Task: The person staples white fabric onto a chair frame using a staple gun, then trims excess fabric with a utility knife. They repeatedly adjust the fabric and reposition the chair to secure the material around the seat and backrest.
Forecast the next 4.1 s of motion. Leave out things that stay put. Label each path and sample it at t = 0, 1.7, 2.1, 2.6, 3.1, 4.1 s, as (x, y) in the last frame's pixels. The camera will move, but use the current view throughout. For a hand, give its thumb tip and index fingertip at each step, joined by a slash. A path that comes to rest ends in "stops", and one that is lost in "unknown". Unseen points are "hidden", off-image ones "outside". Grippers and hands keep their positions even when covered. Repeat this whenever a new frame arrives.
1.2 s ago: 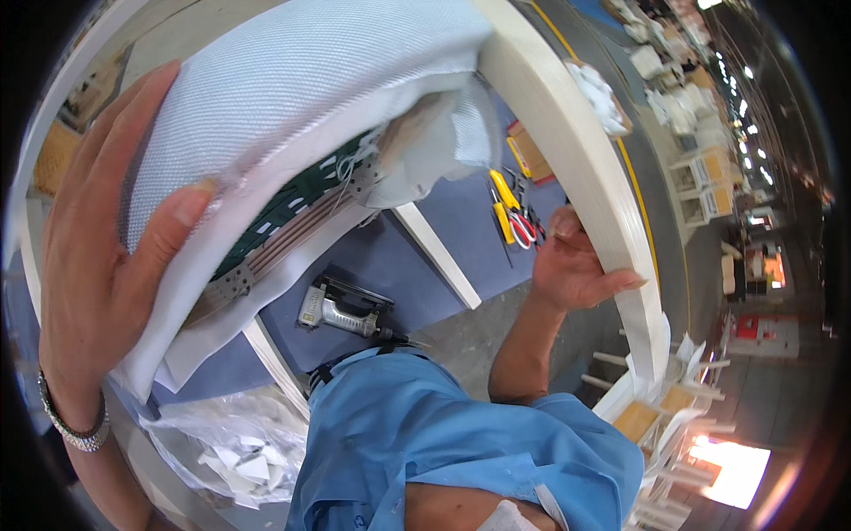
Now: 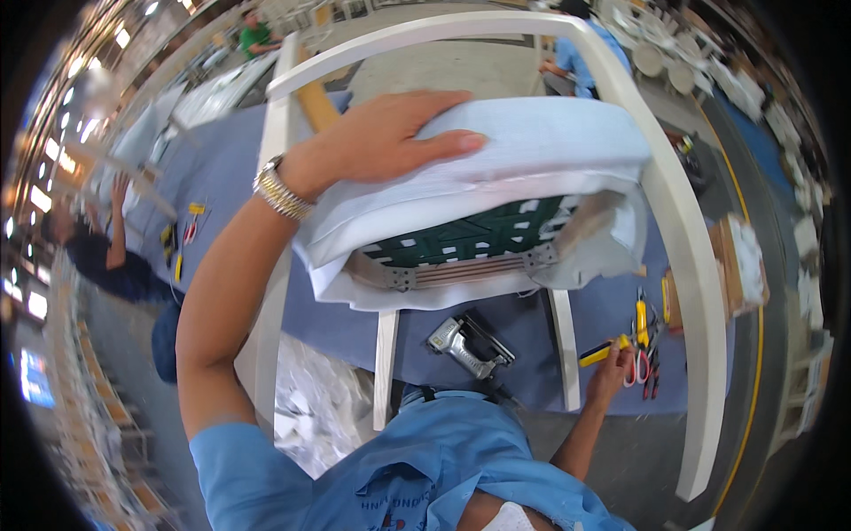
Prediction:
white wooden armchair with upholstered seat: (472, 199) (504, 196) (508, 196) (511, 188) (502, 191) (499, 195)
yellow-handled staple remover: (605, 350) (495, 271) (488, 248) (498, 246) (522, 250) (614, 352)
left hand: (464, 139)/(462, 87) (447, 195)/(464, 97) (453, 191)/(469, 96) (460, 190)/(490, 103) (471, 201)/(500, 107) (464, 296)/(491, 199)
right hand: (619, 344)/(621, 338) (479, 289)/(495, 256) (486, 266)/(482, 233) (490, 250)/(500, 244) (541, 255)/(503, 246) (602, 356)/(620, 353)

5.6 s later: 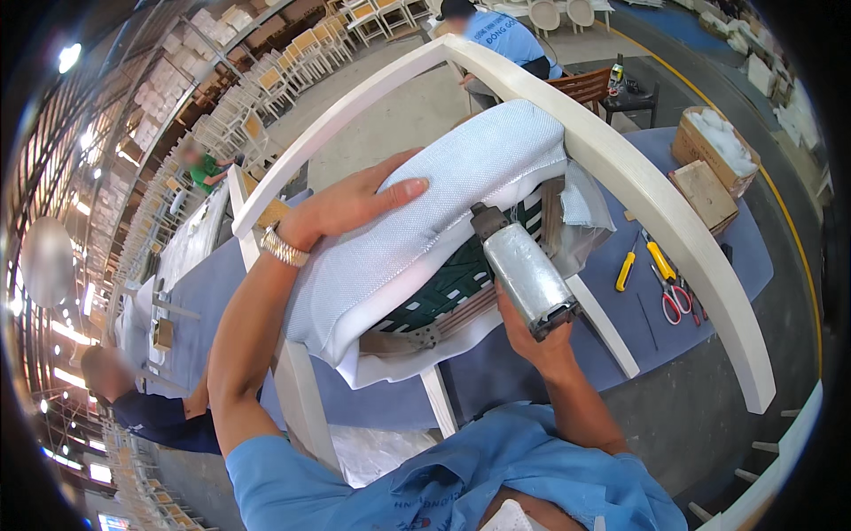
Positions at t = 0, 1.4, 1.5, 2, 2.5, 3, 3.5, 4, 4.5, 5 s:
silver pneumatic staple gun: (525, 272) (459, 318) (471, 312) (500, 286) (473, 317) (446, 329) (483, 300) (475, 306) (426, 345) (410, 351)
left hand: (418, 185)/(413, 157) (406, 264)/(423, 164) (418, 300)/(443, 201) (384, 176)/(390, 181) (403, 254)/(384, 168) (394, 260)/(386, 168) (397, 321)/(400, 217) (385, 253)/(367, 183) (371, 275)/(362, 189) (366, 277)/(363, 190)
right hand: (496, 298)/(508, 265) (452, 337)/(458, 295) (458, 331)/(469, 284) (482, 308)/(490, 265) (454, 335)/(467, 284) (440, 344)/(447, 299) (460, 331)/(470, 289) (457, 323)/(466, 279) (420, 364)/(423, 320) (406, 376)/(409, 320)

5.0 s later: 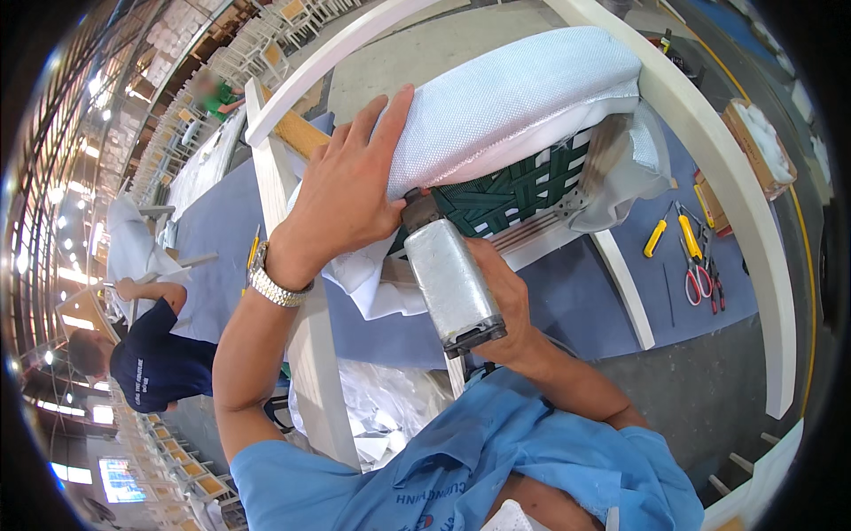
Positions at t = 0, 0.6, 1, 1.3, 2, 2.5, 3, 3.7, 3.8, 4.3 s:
silver pneumatic staple gun: (449, 276) (502, 244) (493, 247) (462, 276) (425, 287) (461, 279) (500, 268) (424, 290) (417, 293) (504, 296)
left hand: (398, 191)/(408, 90) (372, 146)/(366, 74) (404, 187)/(386, 104) (393, 204)/(385, 104) (379, 206)/(387, 103) (399, 267)/(431, 149) (379, 176)/(366, 109) (374, 221)/(363, 119) (369, 224)/(362, 120) (385, 221)/(345, 126)
right hand: (433, 308)/(446, 242) (478, 262)/(490, 223) (472, 266)/(483, 225) (435, 311)/(452, 238) (414, 312)/(420, 256) (437, 305)/(443, 255) (464, 303)/(467, 271) (403, 325)/(411, 260) (399, 328)/(408, 258) (507, 315)/(510, 283)

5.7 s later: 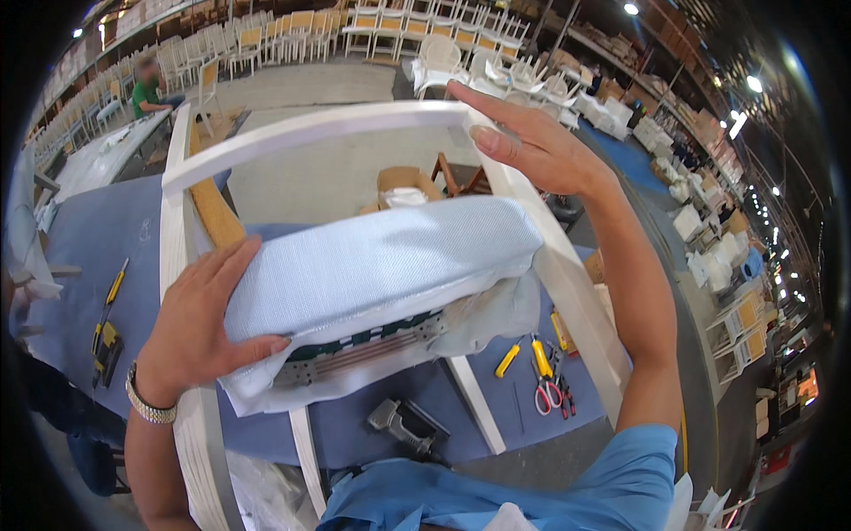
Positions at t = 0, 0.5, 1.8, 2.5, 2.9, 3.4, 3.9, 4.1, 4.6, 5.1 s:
white wooden armchair with upholstered seat: (386, 316) (351, 316) (345, 314) (291, 362) (281, 365) (248, 411) (321, 350) (352, 274) (368, 291) (371, 282)
silver pneumatic staple gun: (410, 427) (410, 427) (410, 427) (410, 427) (406, 430) (402, 434) (397, 438) (377, 457) (376, 443) (302, 380)
left hand: (276, 350)/(250, 244) (290, 332)/(258, 235) (345, 483)/(353, 396) (296, 490)/(284, 442) (292, 434)/(295, 415) (290, 434)/(289, 419) (267, 313)/(282, 262) (303, 189)/(312, 170) (289, 309)/(301, 207) (273, 308)/(292, 210)
right hand: (458, 163)/(446, 115) (383, 277)/(357, 199) (433, 287)/(425, 190) (283, 259)/(286, 209) (301, 286)/(292, 242) (341, 379)/(340, 357) (387, 440)/(400, 432) (370, 463)/(387, 455) (353, 445)/(370, 428) (287, 395)/(316, 361)

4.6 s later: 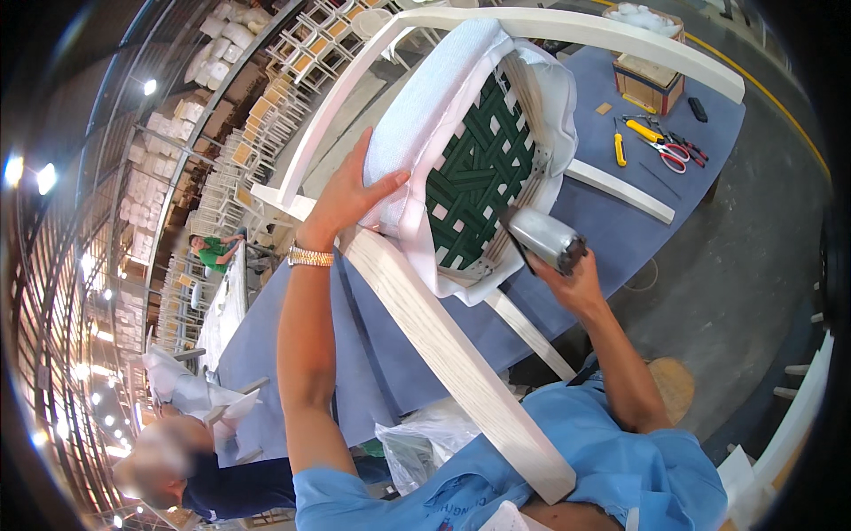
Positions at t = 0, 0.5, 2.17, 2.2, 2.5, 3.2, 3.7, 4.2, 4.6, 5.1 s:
white wooden armchair with upholstered seat: (445, 133) (445, 130) (441, 141) (439, 141) (439, 139) (437, 145) (433, 147) (436, 149) (434, 153) (444, 143)
silver pneumatic staple gun: (543, 239) (445, 209) (433, 233) (432, 233) (433, 233) (430, 241) (441, 244) (426, 246) (457, 249) (561, 274)
left hand: (405, 175)/(370, 130) (402, 195)/(366, 134) (386, 215)/(355, 156) (386, 215)/(355, 155) (385, 214)/(355, 154) (387, 203)/(358, 156) (383, 199)/(361, 156) (385, 195)/(364, 157) (334, 174)/(339, 164) (332, 175)/(348, 184)
right hand: (531, 260)/(534, 237) (449, 240)/(448, 194) (440, 264)/(435, 221) (441, 263)/(434, 220) (445, 259)/(433, 216) (443, 267)/(426, 222) (439, 266)/(440, 236) (432, 268)/(420, 227) (462, 275)/(463, 241) (563, 284)/(567, 261)

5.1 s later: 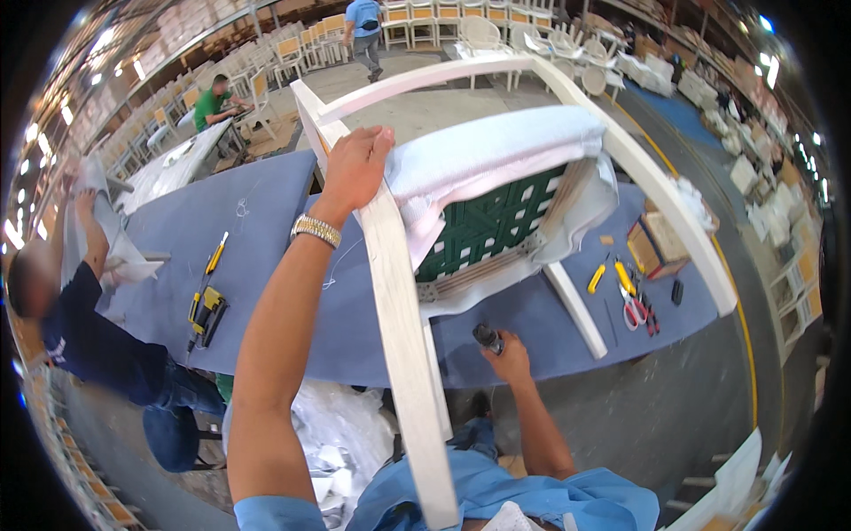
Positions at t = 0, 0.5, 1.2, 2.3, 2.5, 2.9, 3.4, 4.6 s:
white wooden armchair with upholstered seat: (492, 179) (491, 181) (486, 188) (504, 178) (509, 176) (512, 181) (482, 190) (491, 184)
silver pneumatic staple gun: (489, 340) (519, 338) stops
left hand: (389, 131)/(389, 147) (371, 148)/(366, 151) (392, 117)/(351, 100) (467, 134)/(429, 140) (481, 144)/(436, 135) (546, 179)/(516, 118) (494, 95)/(469, 79) (498, 122)/(489, 94)
right hand: (486, 349)/(500, 333) (508, 215)/(498, 195) (570, 147)/(554, 104) (562, 156)/(556, 102) (563, 156)/(558, 103) (568, 159)/(561, 104) (569, 153)/(558, 101) (579, 122)/(568, 86)

